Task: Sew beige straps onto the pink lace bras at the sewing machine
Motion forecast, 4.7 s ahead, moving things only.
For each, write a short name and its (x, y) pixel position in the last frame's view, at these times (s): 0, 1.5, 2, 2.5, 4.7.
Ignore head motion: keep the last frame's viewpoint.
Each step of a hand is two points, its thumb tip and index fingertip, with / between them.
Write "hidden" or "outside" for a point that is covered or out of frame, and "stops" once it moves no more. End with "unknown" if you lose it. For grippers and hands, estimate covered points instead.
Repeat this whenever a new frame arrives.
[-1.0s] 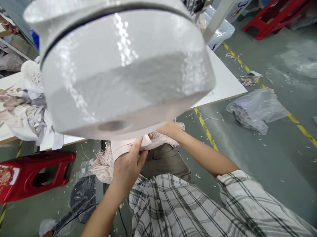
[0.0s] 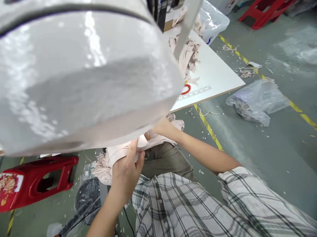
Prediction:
pink lace bra: (144, 143) (155, 138) (168, 136) (172, 143) (166, 130)
left hand: (141, 152)/(135, 136) (138, 154)/(120, 137) (166, 172)/(148, 153) (152, 176)/(155, 162) (126, 145)/(127, 134)

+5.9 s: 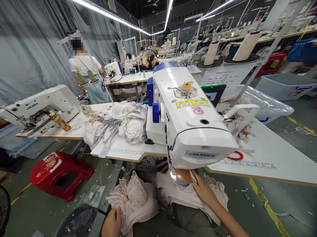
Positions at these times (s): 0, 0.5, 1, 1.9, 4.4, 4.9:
pink lace bra: (191, 191) (199, 186) (199, 186) (199, 186) hidden hidden
pink lace bra: (138, 201) (163, 213) outside (222, 235) (196, 204) (198, 202)

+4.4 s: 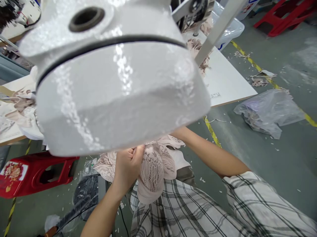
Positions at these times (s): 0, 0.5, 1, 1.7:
left hand: (143, 143)/(147, 137) (144, 142)/(148, 141) (143, 143)/(147, 137) (138, 148)/(142, 142)

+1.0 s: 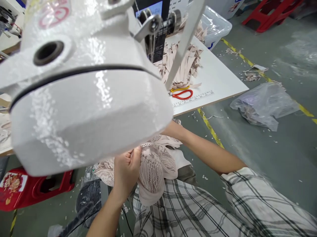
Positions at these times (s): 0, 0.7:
left hand: (139, 146)/(143, 140) (135, 151)/(139, 145)

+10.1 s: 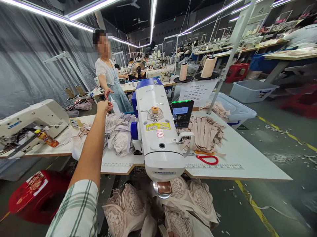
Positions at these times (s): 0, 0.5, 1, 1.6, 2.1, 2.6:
pink lace bra: hidden hidden (179, 219) (195, 223) (180, 214) (185, 208)
beige strap: hidden hidden (197, 211) (182, 191) (171, 186) hidden
left hand: (110, 98)/(111, 101) (109, 100)/(110, 102) (105, 107)/(108, 106) (176, 217)/(172, 197) (164, 196)/(166, 189) (174, 202)/(174, 188)

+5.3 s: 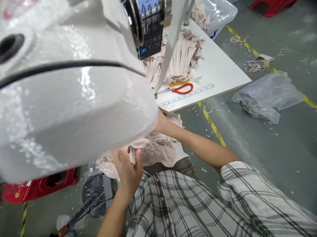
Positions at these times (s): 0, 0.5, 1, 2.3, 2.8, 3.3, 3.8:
pink lace bra: (155, 148) (154, 149) (150, 154) (154, 178) (168, 173) (159, 148) (162, 160)
beige strap: hidden hidden hidden (177, 179) (190, 156) (198, 142) (158, 162)
left hand: (139, 151)/(130, 140) (134, 144)/(130, 137) (131, 145)/(129, 148) (149, 165)/(146, 176) (149, 180)/(145, 182) (121, 151)/(121, 146) (157, 167)/(158, 162)
right hand: (138, 118)/(137, 117) (136, 119)/(133, 119) (134, 119)/(131, 119) (172, 188)/(167, 190) unknown

